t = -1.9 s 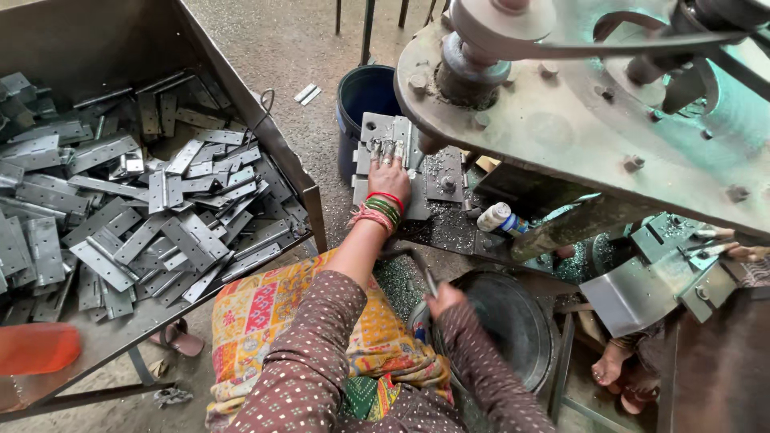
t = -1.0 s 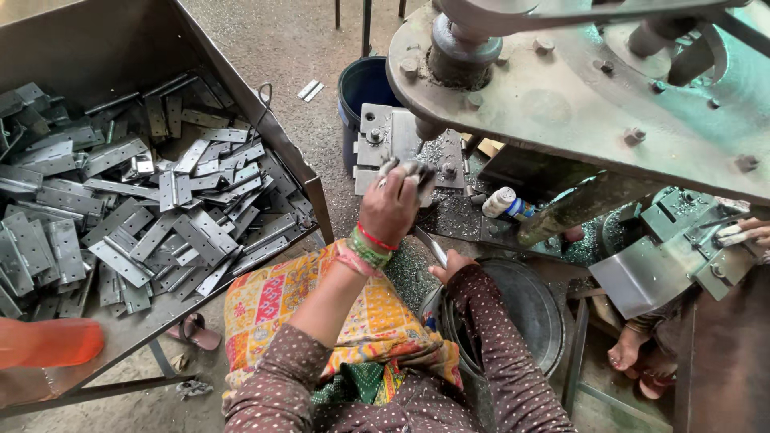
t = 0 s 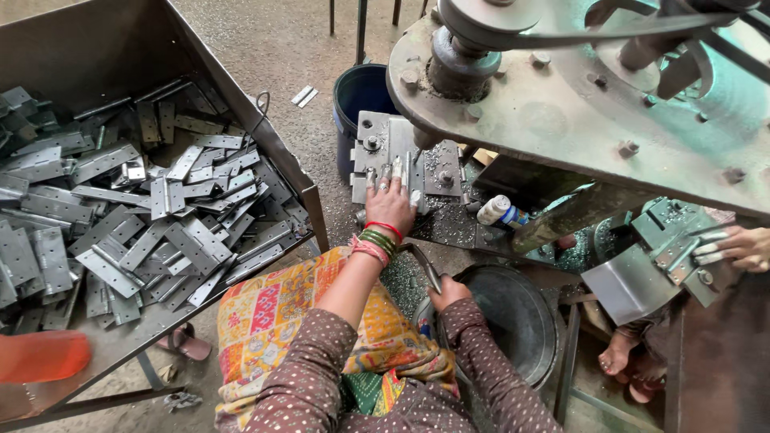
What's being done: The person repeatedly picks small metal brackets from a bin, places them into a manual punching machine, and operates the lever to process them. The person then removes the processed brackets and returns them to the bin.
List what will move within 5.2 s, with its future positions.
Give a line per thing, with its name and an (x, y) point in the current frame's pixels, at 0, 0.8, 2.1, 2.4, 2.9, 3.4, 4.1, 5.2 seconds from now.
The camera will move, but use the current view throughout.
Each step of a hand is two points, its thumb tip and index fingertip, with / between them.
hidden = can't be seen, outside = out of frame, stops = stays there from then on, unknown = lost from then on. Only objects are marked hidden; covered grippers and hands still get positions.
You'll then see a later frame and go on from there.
bent metal lever handle: (432, 275) (435, 263) (432, 282) (449, 269) (454, 259) (440, 264) (431, 263) (433, 259)
steel hinge bracket: (407, 176) (405, 177) (401, 140) stops
steel hinge bracket: (255, 262) (255, 262) (255, 262) (255, 262) (263, 257) (297, 188) (389, 192) (380, 179)
left hand: (414, 201)/(401, 185) (404, 203)/(399, 194) (402, 176)/(398, 169) (384, 217)/(383, 201) (268, 247)/(268, 245) (290, 212)/(297, 187) (358, 213)/(367, 192) (366, 200)/(360, 177)
right hand: (427, 286)/(442, 283) (434, 285)/(448, 275) (425, 290)/(438, 279) (440, 284)/(458, 276) (449, 278)/(468, 272) (436, 282)/(454, 276) (425, 282)/(445, 276) (429, 280)/(448, 273)

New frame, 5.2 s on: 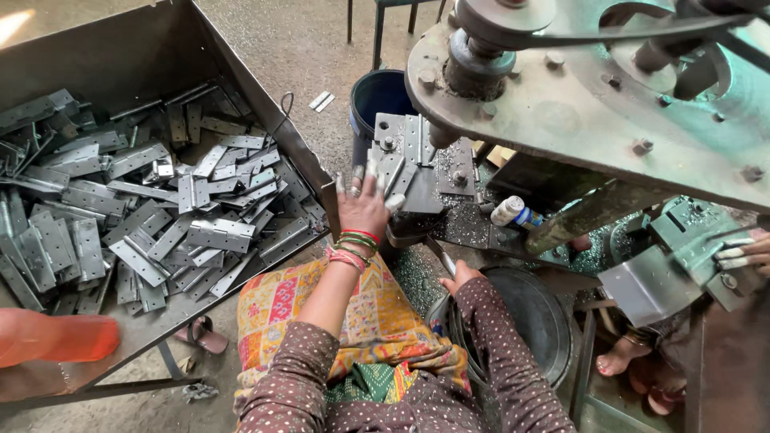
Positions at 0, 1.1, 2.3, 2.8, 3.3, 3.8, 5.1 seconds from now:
bent metal lever handle: (446, 261) (445, 268) (441, 282) (439, 281) (443, 260) (442, 258) (442, 279)
steel hinge bracket: (396, 178) (418, 164) (417, 148) (411, 141) (424, 200) (414, 174) (419, 178)
left hand: (381, 199)/(376, 177) (419, 193)/(414, 184) (419, 190)/(416, 187) (413, 174)/(411, 172) (420, 226)/(418, 214) (425, 184)/(423, 182) (417, 210)/(410, 197)
right hand: (442, 282)/(461, 274) (440, 280)/(457, 277) (436, 292)/(450, 286) (435, 293)/(448, 288) (435, 277)/(456, 272) (435, 279)/(455, 272) (438, 288)/(451, 285)

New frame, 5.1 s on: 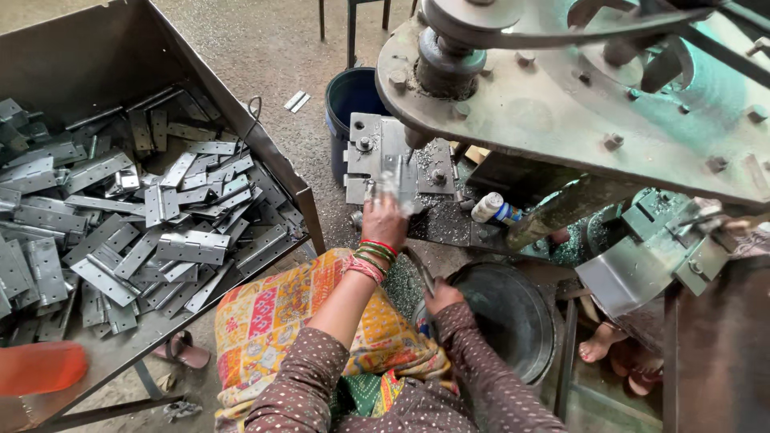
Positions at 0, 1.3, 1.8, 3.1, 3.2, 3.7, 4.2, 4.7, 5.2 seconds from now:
bent metal lever handle: (427, 278) (427, 278) (428, 278) (455, 255) (454, 255) (454, 258) (452, 259) (429, 260) (424, 254)
steel hinge bracket: (398, 178) (393, 165) (397, 149) (397, 139) stops
steel hinge bracket: (261, 248) (261, 248) (261, 248) (261, 248) (261, 248) (270, 238) (256, 242) (339, 183) (403, 193)
left hand: (398, 211)/(390, 197) (392, 203)/(388, 197) (399, 192)/(396, 187) (282, 237)/(277, 215) (287, 248)/(274, 218) (294, 234)/(297, 212) (288, 241)/(288, 236) (327, 181)/(314, 141) (410, 223)/(390, 202)
right hand: (423, 287)/(436, 283) (421, 288)/(434, 278) (423, 290)/(435, 282) (452, 275)/(471, 267) (453, 274)/(471, 268) (451, 276)/(470, 269) (449, 279)/(467, 272) (429, 279)/(443, 271) (422, 278)/(439, 267)

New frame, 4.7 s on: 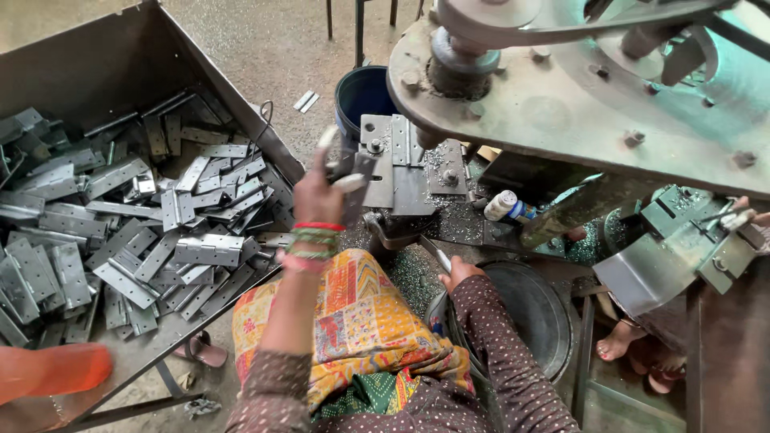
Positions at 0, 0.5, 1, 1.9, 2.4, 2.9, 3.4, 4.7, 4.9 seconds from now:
bent metal lever handle: (442, 259) (436, 253) (435, 274) (440, 271) (439, 270) (438, 256) stops
steel hinge bracket: (351, 186) (414, 193) (410, 178) (407, 155) (401, 142) (408, 185) (412, 178) (411, 189) (413, 176)
left hand: (338, 181)/(325, 142) (422, 222)/(401, 201) (414, 215)/(400, 201) (409, 185)/(406, 180) (401, 172)/(398, 166) (408, 214)/(402, 207) (417, 193)/(407, 193) (417, 219)/(400, 197) (423, 203)/(406, 194)
right hand: (441, 277)/(456, 270) (434, 276)/(451, 265) (432, 293)/(443, 284) (437, 286)/(450, 283) (437, 289)/(449, 284) (434, 276)/(451, 268) (432, 276)/(448, 265) (435, 277)/(456, 269) (436, 278)/(455, 272)

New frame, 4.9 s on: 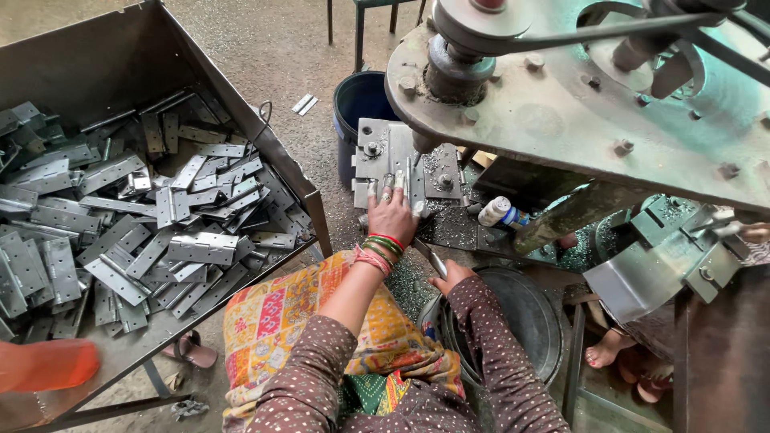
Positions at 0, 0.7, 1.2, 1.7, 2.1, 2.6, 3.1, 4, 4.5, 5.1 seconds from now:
bent metal lever handle: (437, 262) (432, 281) (431, 280) (430, 280) (457, 257) (469, 254) (454, 261) (433, 263) (435, 261) (434, 281)
steel hinge bracket: (409, 180) (404, 166) (403, 156) (401, 146) stops
steel hinge bracket: (202, 249) (202, 249) (202, 249) (202, 249) (202, 249) (214, 244) (219, 235) (419, 204) (410, 204) (407, 185)
left hand: (418, 208)/(402, 198) (403, 198)/(398, 186) (405, 189)/(402, 182) (400, 182)/(396, 179) (398, 217)/(395, 195) (252, 268)/(241, 231) (232, 230)/(239, 219) (425, 242)/(408, 224) (421, 247)/(402, 229) (412, 207)/(403, 197)
right hand: (429, 282)/(449, 277) (427, 290)/(441, 283) (426, 291)/(439, 285) (427, 291)/(438, 285) (453, 275)/(469, 265) (470, 273)/(487, 265) (454, 280)/(469, 270) (434, 286)/(448, 275) (436, 286)/(451, 274) (434, 298)/(445, 290)

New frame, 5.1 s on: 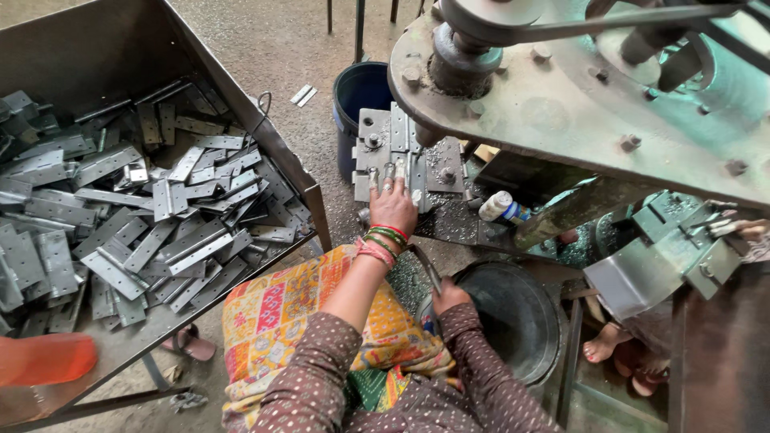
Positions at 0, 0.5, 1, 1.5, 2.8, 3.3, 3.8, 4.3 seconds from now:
bent metal lever handle: (433, 275) (435, 272) (432, 273) (437, 261) (425, 276) (427, 260) stops
steel hinge bracket: (408, 179) (404, 158) (403, 160) (404, 145) (397, 140) (417, 209) (379, 178) (408, 182)
left hand: (412, 201)/(403, 190) (406, 186)/(401, 176) (402, 192)/(399, 180) (411, 179)/(404, 176) (389, 168)/(388, 168) (401, 227)/(400, 219) (384, 182)/(382, 173) (413, 212)/(398, 197)
right hand: (433, 292)/(445, 284) (431, 285)/(446, 281) (434, 285)/(444, 280) (432, 281)/(447, 276) (423, 290)/(434, 283) (421, 278)/(439, 272) stops

